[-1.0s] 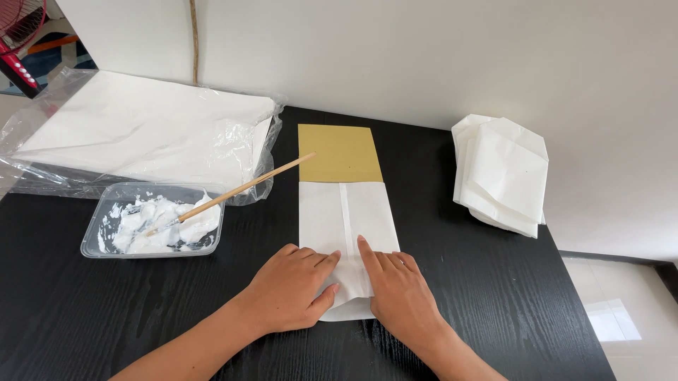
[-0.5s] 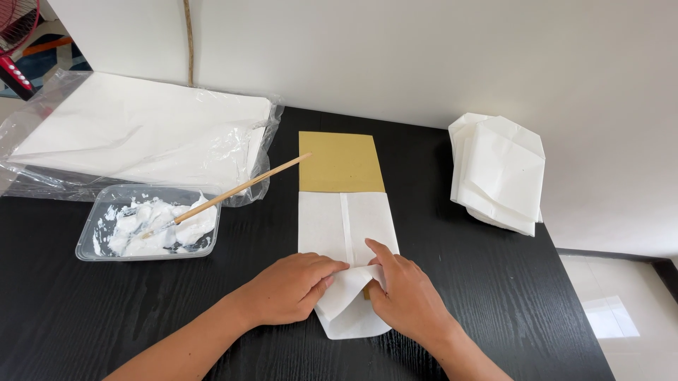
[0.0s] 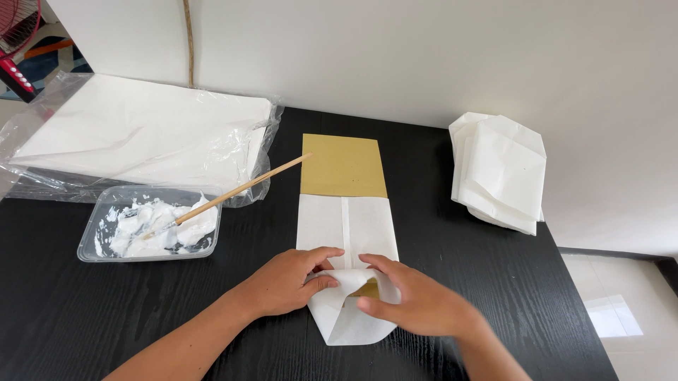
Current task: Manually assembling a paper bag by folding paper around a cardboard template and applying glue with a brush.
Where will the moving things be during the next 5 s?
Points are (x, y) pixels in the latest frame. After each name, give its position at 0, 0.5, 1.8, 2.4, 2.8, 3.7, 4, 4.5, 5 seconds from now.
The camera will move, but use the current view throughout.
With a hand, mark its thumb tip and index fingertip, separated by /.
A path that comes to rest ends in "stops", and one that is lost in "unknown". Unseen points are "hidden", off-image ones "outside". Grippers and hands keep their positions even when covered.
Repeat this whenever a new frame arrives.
white paper bag with cardboard template: (346, 237) (346, 237) (346, 236) (346, 233) (346, 232) (346, 229) (343, 227) stops
left hand: (334, 281)/(344, 255) (330, 267)/(332, 264) (319, 255)/(324, 250) (316, 255)/(327, 244) (314, 264)/(328, 254) (337, 274)/(340, 244) (339, 246)/(346, 236) (349, 234)/(353, 236) (344, 231)/(350, 232)
right hand: (359, 294)/(362, 257) (378, 292)/(365, 266) (373, 275)/(369, 268) (378, 266)/(373, 249) (376, 264)/(368, 258) (361, 262)/(362, 235) (356, 254)/(352, 252) (355, 254)/(349, 240) (355, 254)/(350, 240)

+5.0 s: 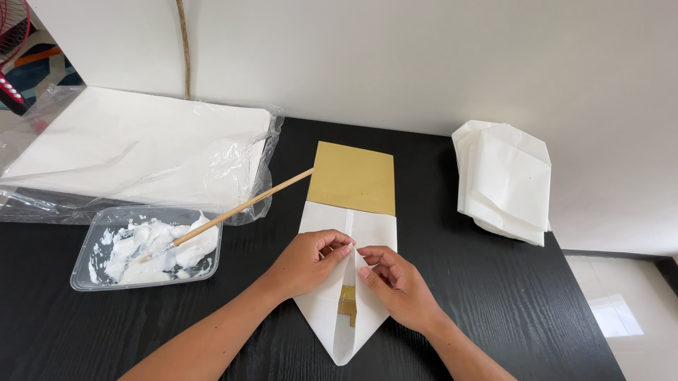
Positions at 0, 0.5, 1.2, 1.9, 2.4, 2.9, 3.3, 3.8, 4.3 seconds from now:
left hand: (349, 248)/(355, 248) (353, 244)/(351, 252) (357, 244)/(352, 254) (348, 256)/(345, 262) (367, 258)/(363, 271) (353, 275)/(350, 252) (330, 294)/(331, 259) (323, 299)/(345, 278) (328, 293)/(347, 270)
right hand: (362, 272)/(355, 256) (367, 266)/(362, 254) (370, 264)/(369, 252) (368, 269)/(366, 268) (369, 259)/(363, 258) (372, 248)/(369, 247) (399, 284)/(396, 274) (388, 279)/(372, 265) (370, 282)/(364, 253)

